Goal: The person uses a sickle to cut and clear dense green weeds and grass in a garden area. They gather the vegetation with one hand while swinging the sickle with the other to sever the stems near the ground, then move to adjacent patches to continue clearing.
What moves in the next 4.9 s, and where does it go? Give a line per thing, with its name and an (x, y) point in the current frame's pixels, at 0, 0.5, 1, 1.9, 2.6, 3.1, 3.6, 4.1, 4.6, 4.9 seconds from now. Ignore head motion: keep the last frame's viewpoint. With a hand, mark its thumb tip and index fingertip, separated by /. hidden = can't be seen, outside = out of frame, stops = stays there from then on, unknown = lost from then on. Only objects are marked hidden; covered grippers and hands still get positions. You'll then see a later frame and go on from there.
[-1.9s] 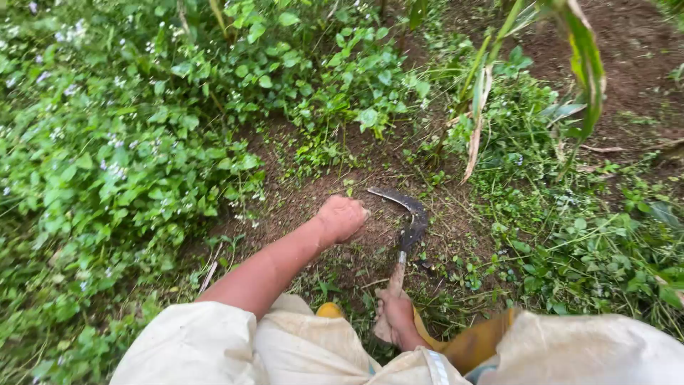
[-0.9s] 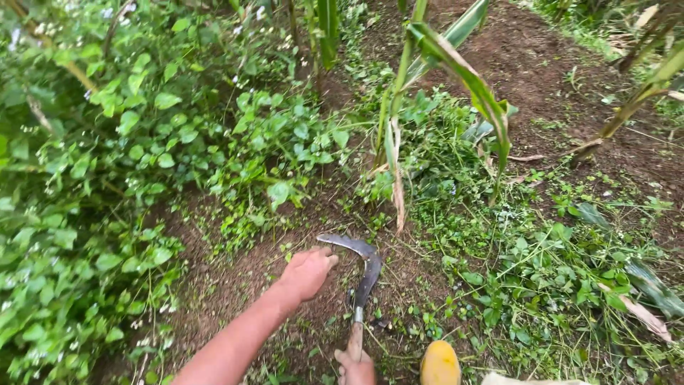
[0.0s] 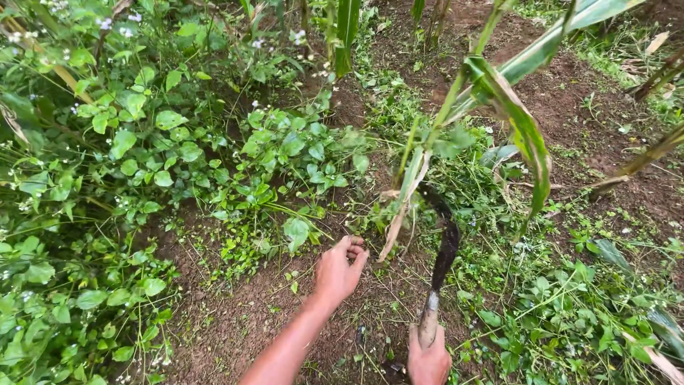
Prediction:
curved sickle with wooden handle: (439, 273) (413, 268) (354, 307) (393, 324) (397, 327) (349, 329) (334, 324) (344, 315) (335, 314) (298, 324)
green corn stalk with dry leaves and weeds: (407, 152) (407, 152) (310, 252) (306, 247) (285, 265) (275, 259) (252, 261) (224, 272) (191, 291) (187, 291)
left hand: (365, 252)/(363, 244) (378, 260)/(352, 230) (336, 245)/(322, 257) (316, 243)/(308, 245) (297, 262)/(279, 260) (281, 258)/(261, 260) (259, 263)/(251, 265) (231, 274)/(210, 273) (193, 288)/(187, 292) (185, 288)/(169, 292)
right hand: (411, 329)/(424, 334) (389, 320)/(397, 318) (342, 371)/(355, 356) outside/(367, 376) (361, 378)/(364, 379) outside outside outside (315, 383)/(317, 379) outside/(311, 380)

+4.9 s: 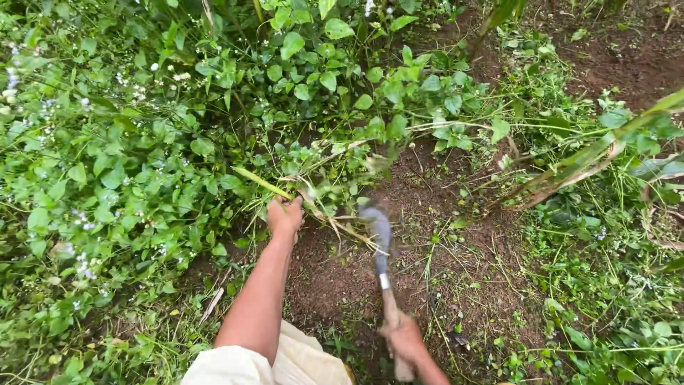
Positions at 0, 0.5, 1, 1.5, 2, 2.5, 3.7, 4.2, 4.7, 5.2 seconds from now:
curved sickle with wooden handle: (383, 267) (382, 255) (374, 265) (403, 283) (438, 216) (453, 209) (389, 240) (385, 259) (376, 256) (370, 294)
green corn stalk with dry leaves and weeds: (300, 202) (297, 203) (295, 200) (301, 198) (296, 200) (287, 202) (288, 210) (292, 216) (298, 225) (304, 238)
left hand: (298, 199)/(282, 198) (293, 199)/(284, 203) (294, 197)/(285, 200) (297, 194)/(278, 192) (293, 196)/(273, 196) (286, 200)/(266, 198) (281, 203)/(264, 205) (282, 208)/(270, 212) (291, 233)/(288, 229) (328, 276)/(323, 221)
right hand: (380, 330)/(381, 319) (384, 316)/(384, 309) (372, 324)/(373, 319) (382, 348)/(389, 339) (398, 271)/(401, 270) (399, 244)/(402, 245) (384, 297)/(390, 285) (379, 321)/(386, 311) (368, 321)/(373, 314) (367, 367)/(371, 352)

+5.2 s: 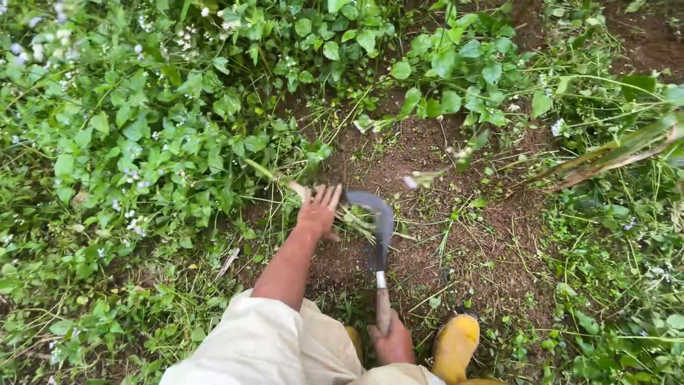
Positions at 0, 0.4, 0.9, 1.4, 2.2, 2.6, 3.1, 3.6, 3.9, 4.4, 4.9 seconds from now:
curved sickle with wooden handle: (381, 263) (390, 264) (476, 259) (426, 277) (460, 283) (441, 278) (428, 275) (445, 273) (425, 281) (417, 278) (415, 276)
green corn stalk with dry leaves and weeds: (318, 203) (323, 214) (381, 219) (368, 222) (375, 217) (381, 220) (370, 199) (367, 199) (369, 208) (365, 213) (368, 214)
left hand: (340, 243)/(339, 188) (311, 228)/(320, 213) (388, 232)/(382, 202) (359, 236)/(370, 191) (354, 224)/(360, 214) (370, 231)/(372, 234) (364, 217)/(367, 189) (351, 199)/(358, 201) (363, 211)/(359, 215) (360, 224)/(364, 227) (371, 230)/(363, 222)
right hand: (372, 331)/(377, 317) (377, 330)/(380, 324) (434, 312)/(444, 312) (413, 346)/(429, 341) (428, 341)/(440, 335) (421, 338)/(434, 343) (403, 334)/(420, 322) (424, 327)/(436, 327) (413, 333)/(425, 332) (403, 338)/(413, 323) (407, 334)/(413, 323)

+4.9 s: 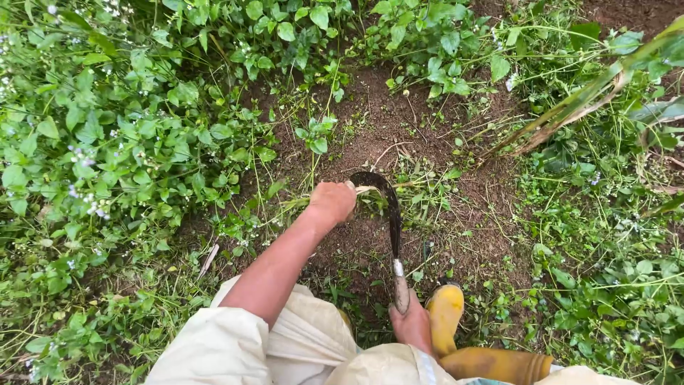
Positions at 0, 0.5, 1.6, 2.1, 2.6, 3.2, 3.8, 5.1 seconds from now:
curved sickle with wooden handle: (395, 250) (385, 259) (386, 269) (482, 274) (474, 283) (488, 294) (488, 297) (617, 383)
green corn stalk with dry leaves and weeds: (342, 194) (339, 200) (350, 171) (389, 193) (391, 212) (402, 231) (400, 244) (543, 319)
left hand: (346, 209)/(338, 203) (338, 211)/(335, 213) (350, 168)/(344, 159) (426, 197)/(381, 163) (408, 222)/(405, 202) (418, 241)/(431, 222) (417, 261)/(436, 249) (583, 354)/(591, 331)
right hand: (392, 307)/(398, 296) (385, 317)/(390, 309) (374, 337)/(379, 328) (418, 307)/(425, 309) (411, 313)/(418, 315) (418, 316)/(425, 319) (416, 321)/(421, 326) (525, 366)/(529, 371)

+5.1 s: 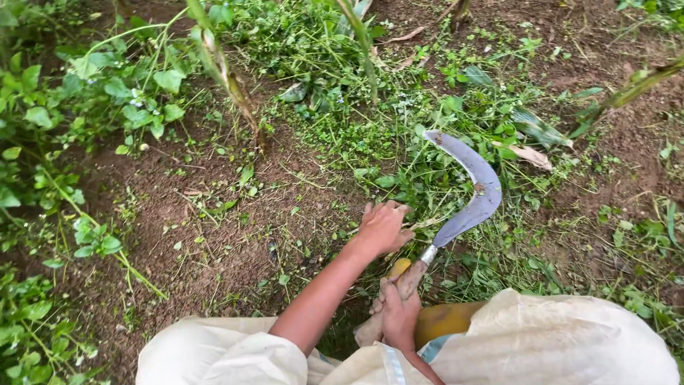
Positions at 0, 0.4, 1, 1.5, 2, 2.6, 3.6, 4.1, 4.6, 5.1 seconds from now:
curved sickle with wooden handle: (442, 237) (401, 236) (347, 252) (313, 264) (288, 271) (268, 252) (238, 247) (250, 244) (169, 159) (153, 93)
left hand: (413, 236)/(411, 213) (349, 229)/(360, 230) (262, 248)/(250, 233) (209, 287)/(192, 271) (202, 300)/(190, 293) (210, 267)/(210, 244) (204, 263)/(188, 241) (201, 238)/(201, 237) (192, 240)/(192, 238) (174, 222)/(175, 212)
right hand: (385, 284)/(391, 284) (359, 294)/(364, 293) (321, 316)/(325, 318) (295, 334)/(304, 324) (282, 341)/(289, 336) (266, 319)/(274, 317) (244, 313)/(252, 308) (252, 313)/(261, 311) (196, 213)/(222, 203) (211, 115)/(208, 123)

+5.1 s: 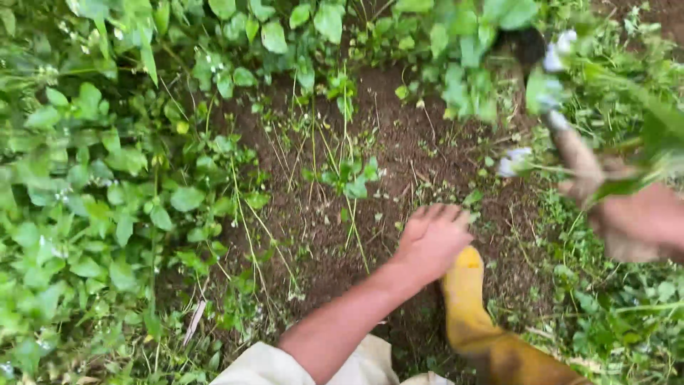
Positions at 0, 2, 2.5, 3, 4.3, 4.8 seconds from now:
curved sickle with wooden handle: (547, 105) (521, 130) (430, 156) (492, 138) (459, 59) (376, 133)
clump of broad-leaved green weeds: (454, 43) (454, 43) (445, 28) (458, 7) (458, 7) (314, 39)
left hand: (460, 237)/(462, 225) (367, 89)/(379, 81) (382, 87)/(394, 65) (368, 108)/(385, 80) (364, 125)/(361, 110) (395, 95)/(410, 56)
right hand: (591, 175)/(590, 184) (469, 182)/(471, 181) (422, 220)/(420, 213) (453, 202)/(453, 199) (422, 121)/(419, 118) (386, 176)/(389, 144)

